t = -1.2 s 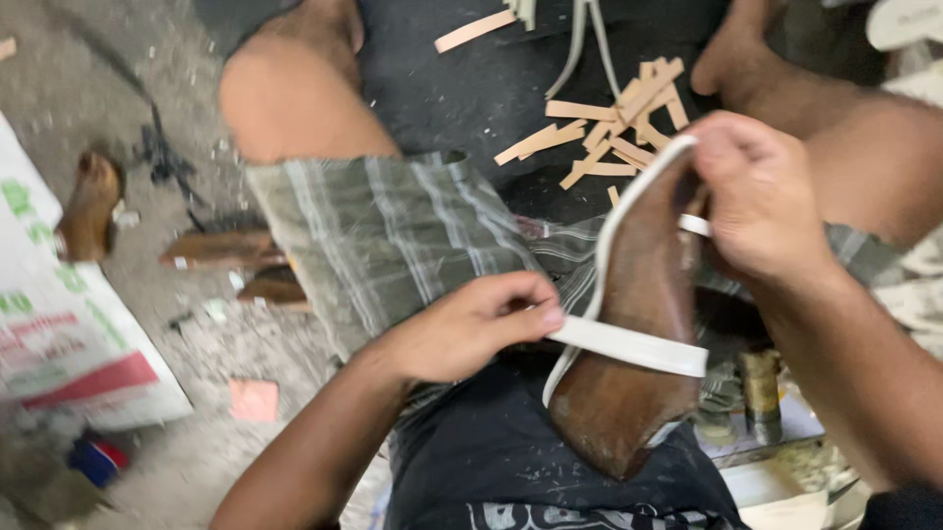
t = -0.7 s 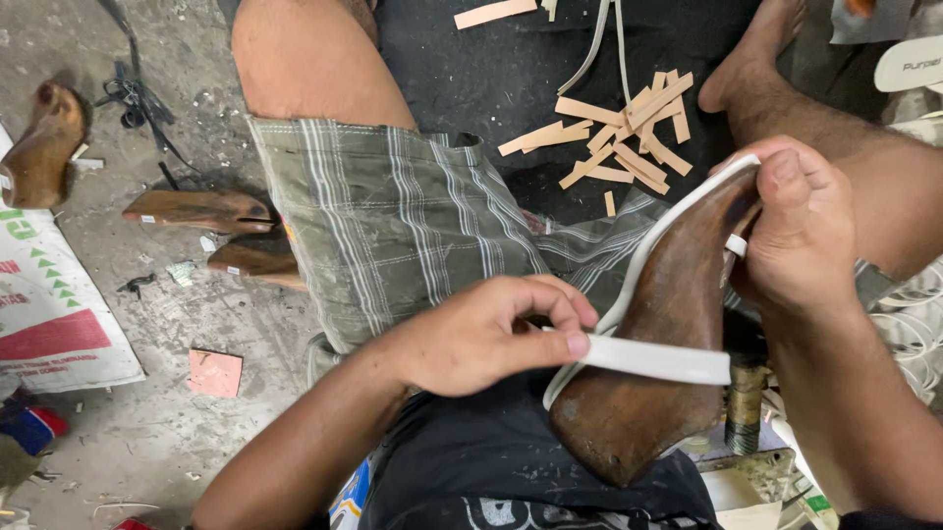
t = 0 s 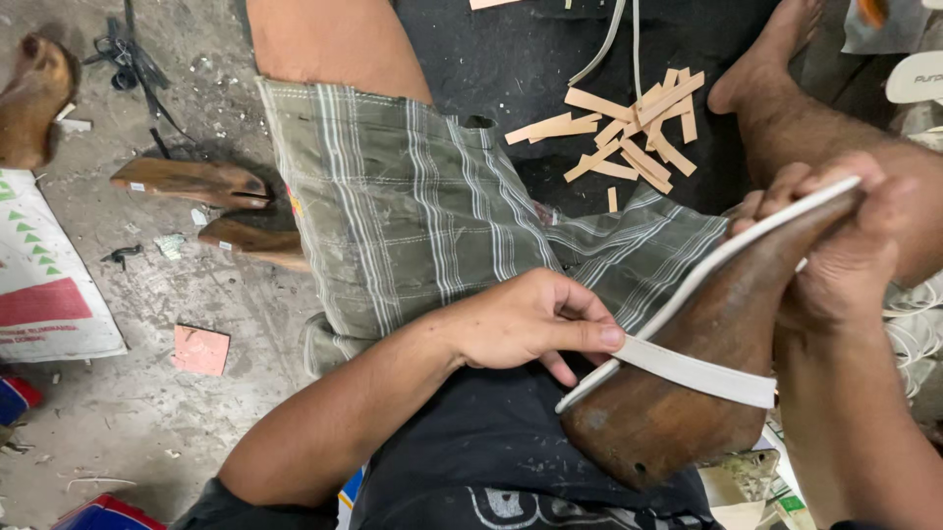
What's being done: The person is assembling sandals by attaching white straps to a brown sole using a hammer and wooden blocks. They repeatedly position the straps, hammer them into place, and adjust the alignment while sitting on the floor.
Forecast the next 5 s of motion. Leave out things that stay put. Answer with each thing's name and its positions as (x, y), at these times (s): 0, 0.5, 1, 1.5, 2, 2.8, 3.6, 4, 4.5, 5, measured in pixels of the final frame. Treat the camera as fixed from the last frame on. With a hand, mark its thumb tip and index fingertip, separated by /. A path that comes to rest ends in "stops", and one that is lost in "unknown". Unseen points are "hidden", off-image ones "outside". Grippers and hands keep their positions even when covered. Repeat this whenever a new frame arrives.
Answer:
white-strapped sandal on wooden shoe last: (704, 342) (755, 466) (759, 471) (801, 288) (655, 247) (635, 243) (616, 245) (584, 233) (648, 242) (634, 268)
tan backing strip: hidden (726, 467) (722, 467) (734, 348) (660, 290) (626, 332) (610, 322) (608, 489) hidden hidden
left hand: (613, 334)/(615, 348) (663, 498)/(715, 425) (671, 507)/(704, 445) (691, 416)/(694, 257) (643, 351)/(594, 212) (639, 316)/(605, 224) (603, 291)/(585, 222) (587, 268)/(557, 225) (614, 299)/(606, 219) (611, 319)/(572, 244)

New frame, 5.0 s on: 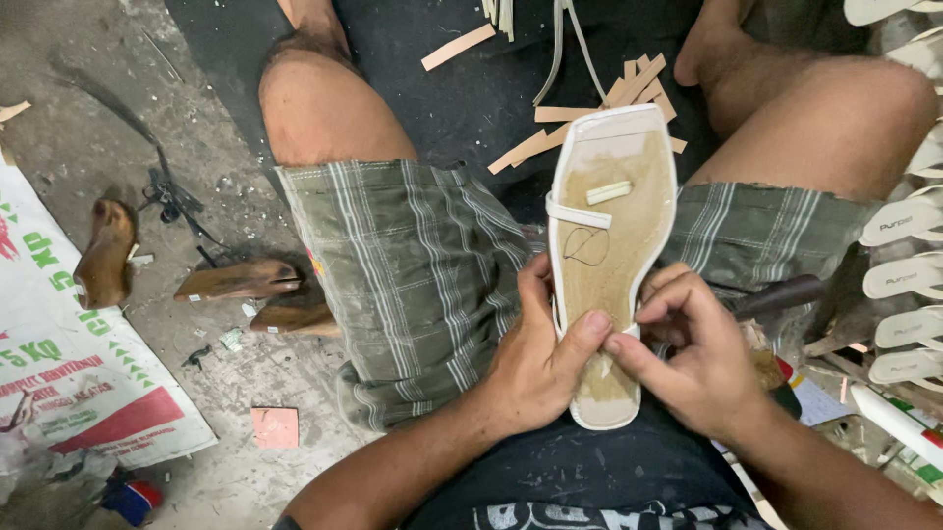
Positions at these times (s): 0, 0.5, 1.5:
white-strapped sandal on wooden shoe last: (609, 262) (586, 251) (606, 316)
left hand: (594, 316)/(549, 254) (587, 342)/(559, 238) (533, 284)/(641, 327)
right hand: (617, 343)/(644, 320) (766, 196)/(760, 186) (680, 188)/(657, 161)

